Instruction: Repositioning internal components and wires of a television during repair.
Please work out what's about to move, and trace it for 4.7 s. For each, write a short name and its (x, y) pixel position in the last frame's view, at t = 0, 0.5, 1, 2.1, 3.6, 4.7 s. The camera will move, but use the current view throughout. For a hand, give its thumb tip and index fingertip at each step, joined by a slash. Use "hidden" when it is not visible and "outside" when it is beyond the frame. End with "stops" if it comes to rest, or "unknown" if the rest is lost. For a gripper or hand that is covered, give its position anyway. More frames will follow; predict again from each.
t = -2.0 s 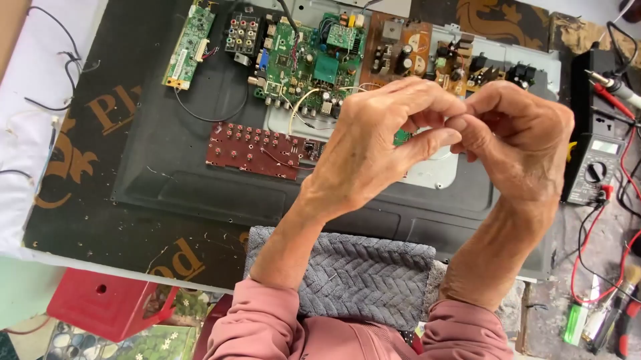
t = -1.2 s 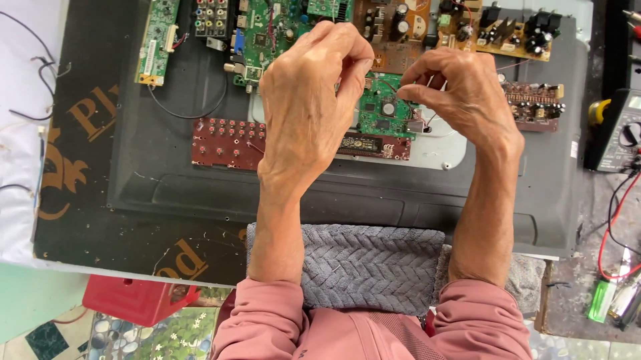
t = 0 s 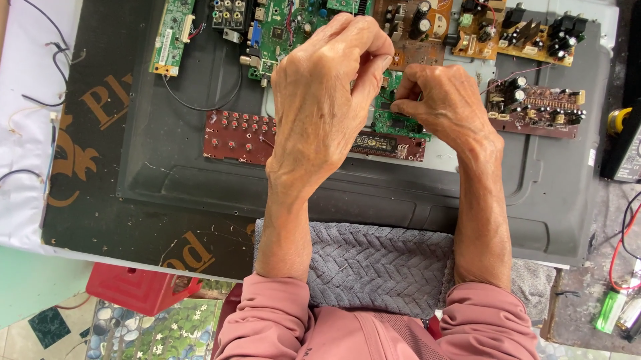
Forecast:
short thin grey wire: hidden (431, 85) (420, 87) hidden hidden (585, 76)
left hand: (376, 52)/(377, 68) (379, 53)/(377, 68) (372, 53)/(376, 68) (376, 51)/(377, 65) (379, 48)/(384, 64) (394, 52)/(399, 70)
right hand: (396, 106)/(402, 103) (426, 86)/(424, 87) (415, 92)/(412, 89) (406, 102)/(401, 103) (388, 100)/(383, 97) (562, 71)/(557, 70)

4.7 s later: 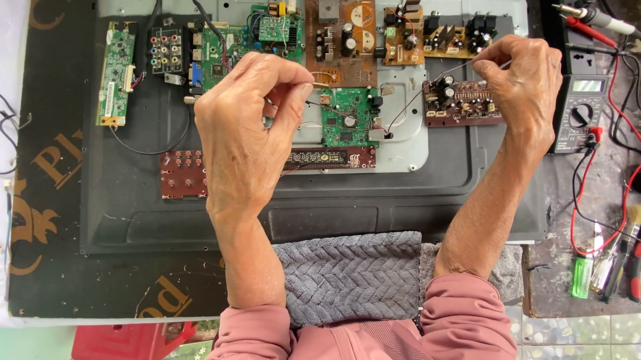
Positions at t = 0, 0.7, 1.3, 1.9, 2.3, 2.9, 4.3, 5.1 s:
short thin grey wire: (501, 66) (485, 66) (479, 72) (477, 72) (475, 71) (479, 69) (486, 68) (471, 72)
left hand: (302, 78)/(309, 93) (305, 79)/(311, 93) (305, 79)/(312, 93) (304, 81)/(313, 95) (308, 86)/(315, 96) (311, 89)/(317, 97) stops
right hand: (482, 64)/(477, 64) (466, 69)/(461, 64) (466, 84)/(453, 68) (476, 74)/(455, 71) (473, 73)/(452, 69) (464, 71)/(451, 66) (461, 64)/(458, 64) (458, 77)/(449, 75)

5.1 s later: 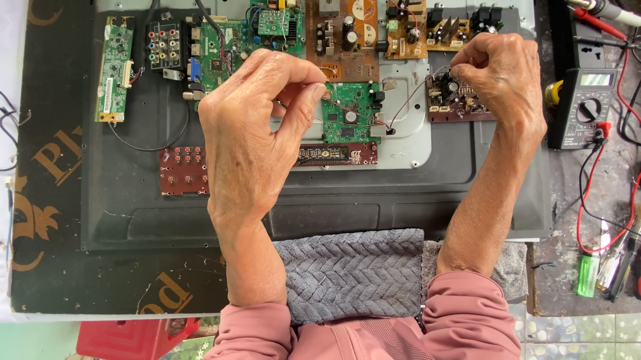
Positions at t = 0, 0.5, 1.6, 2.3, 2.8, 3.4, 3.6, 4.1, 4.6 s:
short thin grey wire: (475, 65) hidden hidden (448, 51) (419, 58) (388, 66) (391, 64) (487, 41) (500, 62)
left hand: (313, 83)/(320, 93) (312, 82)/(319, 92) (308, 79)/(314, 91) (287, 65)/(296, 86) (224, 60)/(241, 58) (150, 59)/(130, 27) (131, 62)/(113, 28) (125, 57)/(99, 17) (127, 59)/(104, 23)
right hand: (462, 71)/(453, 69) (467, 74)/(452, 70) (466, 71)/(452, 67) (438, 55)/(434, 54) (398, 59)/(391, 35) (384, 68)/(383, 64) (390, 64)/(391, 60) (467, 24)/(462, 26) (480, 62)/(482, 63)

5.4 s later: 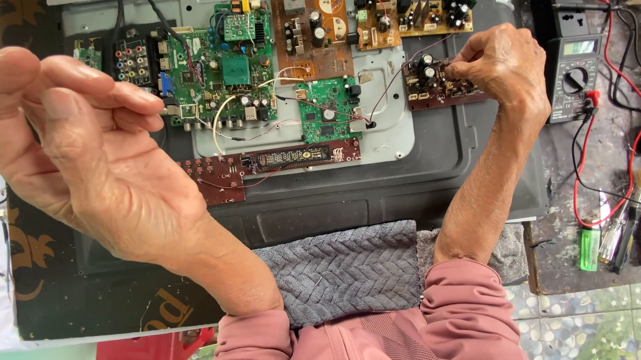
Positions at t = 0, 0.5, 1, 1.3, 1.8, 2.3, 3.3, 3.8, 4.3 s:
left hand: (57, 100)/(33, 56) (50, 104)/(39, 66) (51, 101)/(95, 101) (51, 98)/(95, 112) (148, 64)/(136, 54) (267, 97)/(274, 113) (269, 79)/(266, 88) (251, 78)/(251, 89) (216, 53)/(215, 52)
right hand: (447, 70)/(458, 71) (456, 65)/(458, 69) (455, 57)/(461, 67) (461, 55)/(456, 61) (455, 49)/(460, 46) (387, 84)/(385, 80) (332, 114)/(331, 119) (332, 112)/(330, 113) (331, 112)/(326, 113)

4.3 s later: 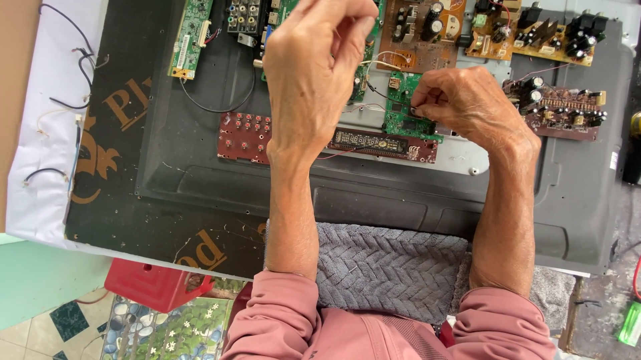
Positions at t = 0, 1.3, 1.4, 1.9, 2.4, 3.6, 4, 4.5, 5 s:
left hand: (370, 17)/(371, 16) (380, 19)/(387, 27) (381, 17)/(389, 25) (397, 38)/(399, 48) (399, 35)/(403, 49) (401, 38)/(403, 53) (404, 38)/(406, 51) stops
right hand: (423, 110)/(417, 109) (417, 106)/(413, 113) (416, 106)/(415, 112) (419, 104)/(421, 107) (418, 105)/(415, 110) (422, 111)/(414, 114) (421, 108)/(413, 111) (429, 100)/(428, 101) (541, 79)/(540, 79)

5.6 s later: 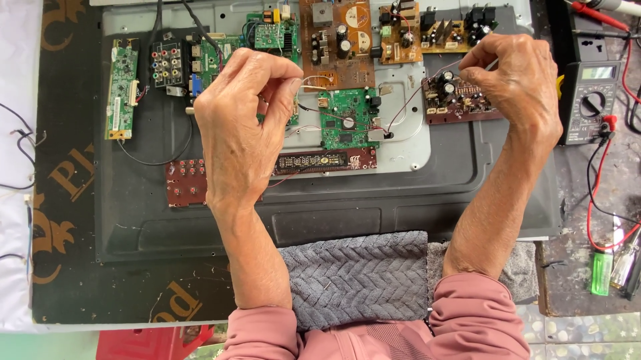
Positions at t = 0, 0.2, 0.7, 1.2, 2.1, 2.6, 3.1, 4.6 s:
short thin grey wire: (490, 65) (489, 66) (477, 67) (481, 70) (477, 71) (492, 58) (490, 48) (325, 129)
left hand: (294, 73)/(299, 86) (292, 72)/(299, 87) (295, 70)/(299, 82) (295, 74)/(301, 87) (296, 76)/(303, 91) (261, 66)/(270, 67) (238, 64)/(244, 63) (341, 133)/(324, 131)
right hand: (465, 74)/(464, 74) (466, 75)/(464, 71) (463, 73)/(457, 64) (464, 81)/(454, 63) (470, 77)/(452, 74) (467, 59)/(466, 56) (469, 47)/(466, 42) (335, 151)/(320, 130)

